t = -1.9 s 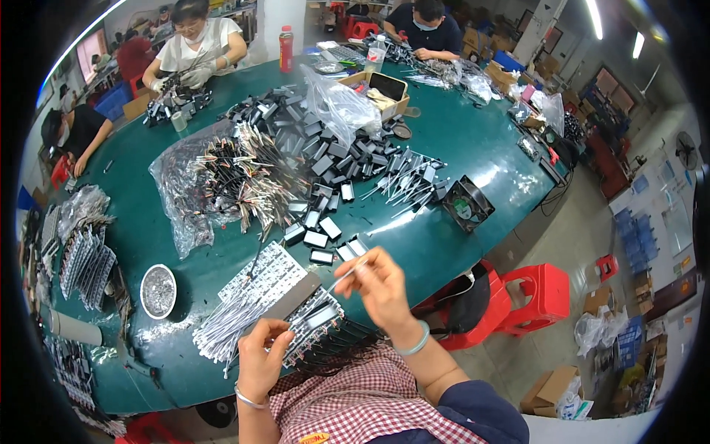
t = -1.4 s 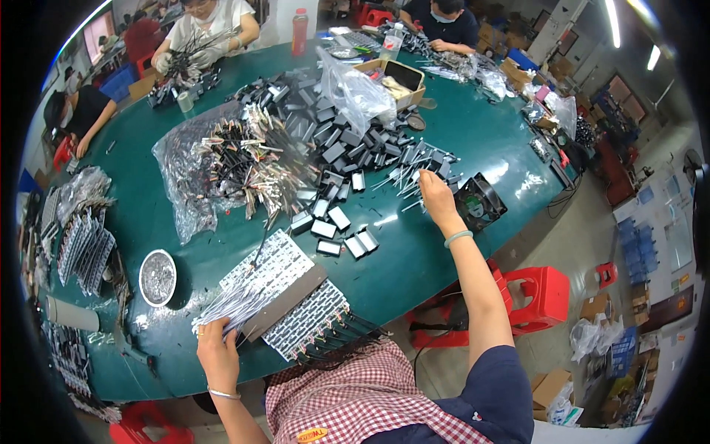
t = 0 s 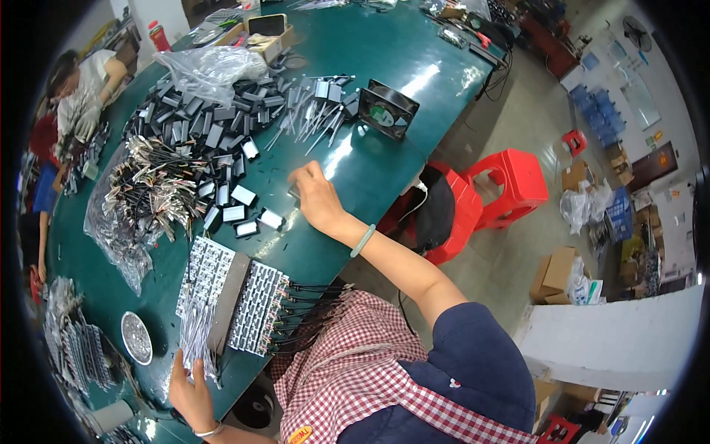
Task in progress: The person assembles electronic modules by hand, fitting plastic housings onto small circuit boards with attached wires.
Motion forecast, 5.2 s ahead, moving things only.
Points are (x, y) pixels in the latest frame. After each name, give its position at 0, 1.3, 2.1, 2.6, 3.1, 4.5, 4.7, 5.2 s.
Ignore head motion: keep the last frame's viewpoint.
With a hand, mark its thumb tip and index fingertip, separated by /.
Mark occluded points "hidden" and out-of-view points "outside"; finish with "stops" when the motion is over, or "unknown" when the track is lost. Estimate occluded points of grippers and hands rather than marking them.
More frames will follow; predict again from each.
black plastic housing: (296, 191) (230, 317) (235, 319) (244, 326) (225, 317) hidden hidden hidden
short white wire: hidden (236, 311) (241, 312) (254, 326) (255, 312) hidden hidden hidden
black plastic housing: (271, 220) (271, 220) (271, 220) (271, 220) (271, 220) (271, 220) (274, 221) (259, 262)
left hand: (188, 366)/(176, 356) (235, 334)/(232, 316) (240, 332)/(239, 320) (259, 333)/(257, 325) (256, 316)/(256, 321) (231, 359)/(223, 361) (230, 359)/(224, 362) (203, 366)/(201, 362)
right hand: (297, 188)/(289, 182) (263, 324)/(231, 292) (267, 322)/(239, 292) (273, 325)/(244, 316) (257, 308)/(256, 302) (277, 210)/(271, 191) (279, 227)/(269, 206) (273, 270)/(256, 248)

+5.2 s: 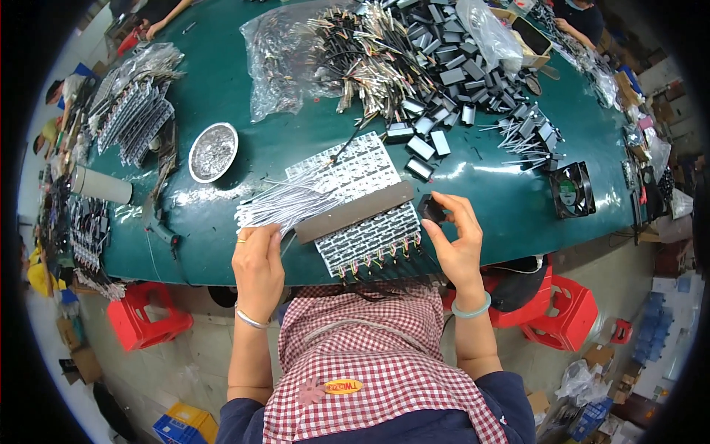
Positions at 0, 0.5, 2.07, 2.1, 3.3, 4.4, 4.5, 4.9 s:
black plastic housing: (432, 209) (421, 212) (399, 232) (392, 240) (361, 268) (391, 255) (398, 254) (389, 258)
short white wire: hidden hidden (172, 215) (175, 206) (342, 264) (377, 263) (381, 265) hidden
left hand: (274, 234)/(275, 229) (266, 227)/(268, 222) (162, 246)/(162, 238) (164, 247)/(164, 237) (336, 272)/(339, 259) (369, 274)/(373, 264) (370, 272)/(373, 264) (350, 265)/(345, 259)
right hand: (426, 223)/(434, 195) (419, 225)/(426, 198) (402, 248)/(407, 217) (395, 255)/(398, 223) (366, 284)/(362, 251) (399, 238)/(396, 232) (398, 241)/(401, 232) (366, 250)/(380, 236)

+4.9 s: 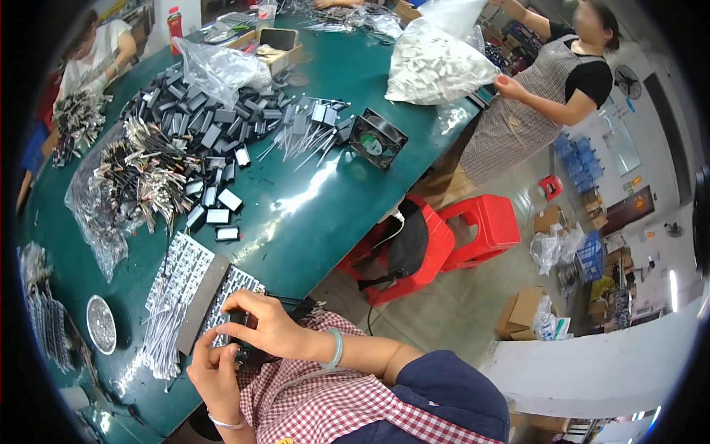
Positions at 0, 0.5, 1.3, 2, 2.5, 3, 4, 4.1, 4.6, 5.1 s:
black plastic housing: (236, 324) (220, 320) (303, 112) hidden hidden hidden hidden hidden hidden hidden
black plastic housing: (242, 157) (242, 157) (242, 157) (242, 157) (244, 160) (248, 184) (233, 256) (233, 257) (227, 268) (225, 270)
short white wire: hidden hidden hidden hidden (148, 344) (196, 315) (230, 281) (230, 281) (227, 286) (235, 275)
left hand: (229, 346)/(223, 344) (228, 336)/(222, 337) (174, 365)/(164, 355) (151, 371)/(150, 374) (139, 356)/(142, 354) (191, 325)/(201, 318) (228, 289)/(226, 283) (229, 289)/(226, 283) (231, 287)/(224, 281) (230, 293)/(224, 292)
right hand: (224, 328)/(226, 310) (230, 331)/(231, 326) (299, 138)/(301, 128) (283, 165)/(281, 155) (242, 167)/(247, 151) (252, 197)/(247, 170) (243, 244)/(238, 240) (244, 244)/(238, 239) (240, 261)/(242, 241) (237, 274)/(238, 271)

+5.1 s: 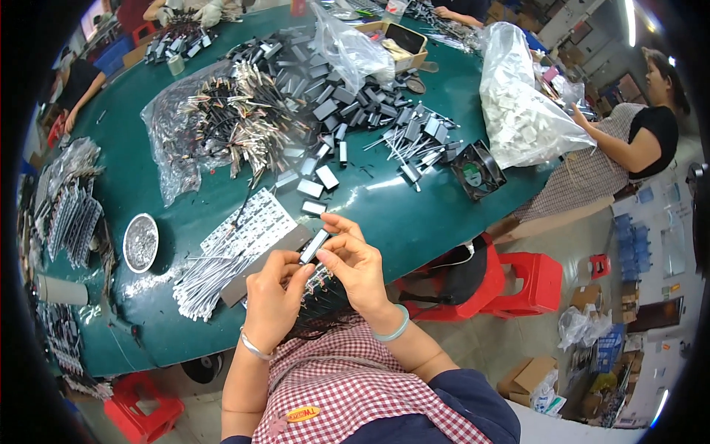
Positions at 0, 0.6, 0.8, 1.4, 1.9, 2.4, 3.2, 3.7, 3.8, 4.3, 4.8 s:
black plastic housing: (314, 246) (309, 252) (404, 220) (439, 188) stops
short white wire: (317, 253) (338, 242) (419, 209) (417, 183) (424, 187) stops
black plastic housing: (326, 178) (326, 178) (326, 178) (326, 178) (326, 178) (323, 175) (338, 220) (334, 248) (329, 252) (328, 260) (328, 270)
short white wire: hidden hidden hidden hidden hidden (174, 285) (295, 256) (310, 257) (315, 254) (317, 259) (318, 271)
left hand: (304, 267)/(297, 264) (306, 269)/(301, 253) (288, 278)/(287, 262) (207, 307)/(203, 300) (202, 301)/(199, 299) (159, 298)/(161, 297) (275, 273)/(283, 259) (304, 270)/(306, 256) (305, 269)/(308, 255) (309, 269)/(311, 258) (309, 278)/(308, 272)
right hand: (319, 253)/(321, 250) (369, 230)/(369, 230) (450, 203)/(448, 203) (381, 186)/(385, 174) (326, 179)/(331, 167) (320, 188)/(324, 172) (358, 223)/(342, 197) (354, 239)/(332, 220) (351, 239)/(325, 228) (344, 240)/(323, 243) (333, 257)/(322, 258)

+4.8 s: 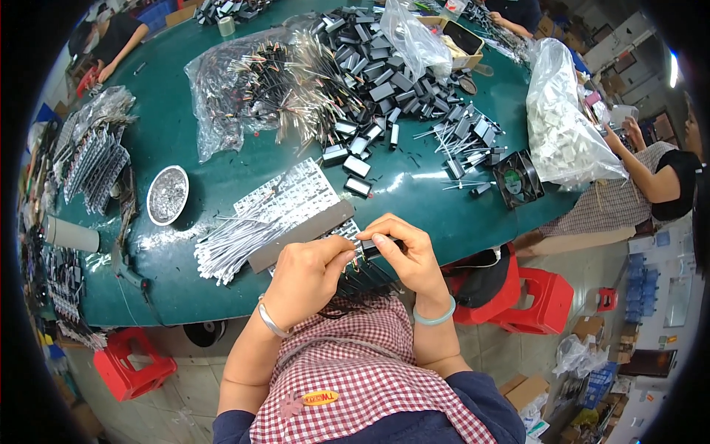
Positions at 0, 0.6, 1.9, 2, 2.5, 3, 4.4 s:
black plastic housing: (377, 246) (364, 232) (480, 174) (471, 171) hidden hidden hidden
short white wire: (359, 248) hidden (442, 178) (437, 174) hidden hidden hidden
black plastic housing: (356, 166) (356, 166) (356, 166) (356, 166) (357, 164) (369, 178) (366, 236)
short white wire: hidden hidden hidden hidden (225, 226) (300, 228) (342, 237)
left hand: (349, 253)/(349, 247) (351, 254)/(344, 249) (235, 260)/(232, 250) (232, 260)/(229, 254) (197, 247)/(194, 244) (290, 237)/(294, 225) (332, 243)/(331, 241)
right hand: (376, 236)/(365, 235) (363, 236)/(364, 214) (448, 175)/(451, 171) (441, 176)/(444, 170) (359, 176)/(366, 162) (371, 181)/(369, 171) (368, 242)/(362, 233)

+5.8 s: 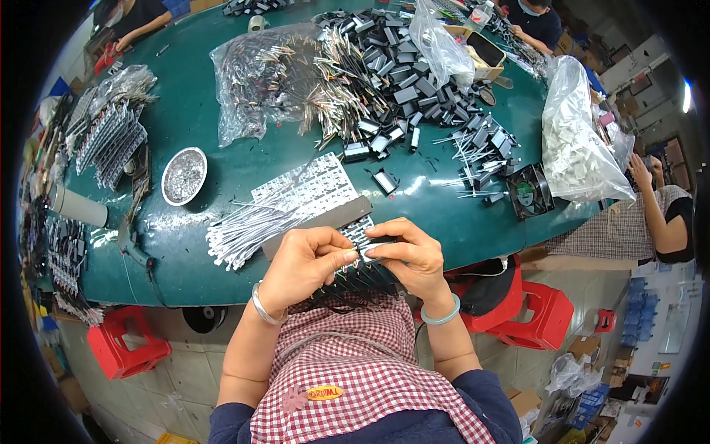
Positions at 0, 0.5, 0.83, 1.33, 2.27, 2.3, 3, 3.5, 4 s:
black plastic housing: (378, 249) (360, 238) (365, 247) (495, 167) hidden hidden hidden hidden hidden
short white wire: (359, 250) (357, 245) (395, 226) hidden hidden hidden hidden hidden hidden
black plastic housing: (384, 182) (384, 182) (384, 182) (384, 182) (407, 175) (416, 175) (458, 216) (431, 219) (420, 238)
short white wire: hidden hidden hidden hidden hidden hidden (383, 219) (386, 237) (389, 240)
left hand: (352, 253)/(349, 254) (355, 256)/(346, 251) (350, 256)/(344, 249) (253, 244)/(251, 231) (198, 199)/(194, 191) (202, 194)/(199, 185) (357, 232)/(371, 218) (375, 240)/(379, 233) (379, 246)/(381, 244)
right hand: (372, 262)/(369, 253) (359, 251)/(358, 248) (412, 220)/(412, 221) (494, 156)/(498, 150) (369, 179)/(379, 160) (373, 176)/(385, 157) (400, 239)/(408, 209) (400, 236)/(405, 200) (407, 219)/(404, 220)

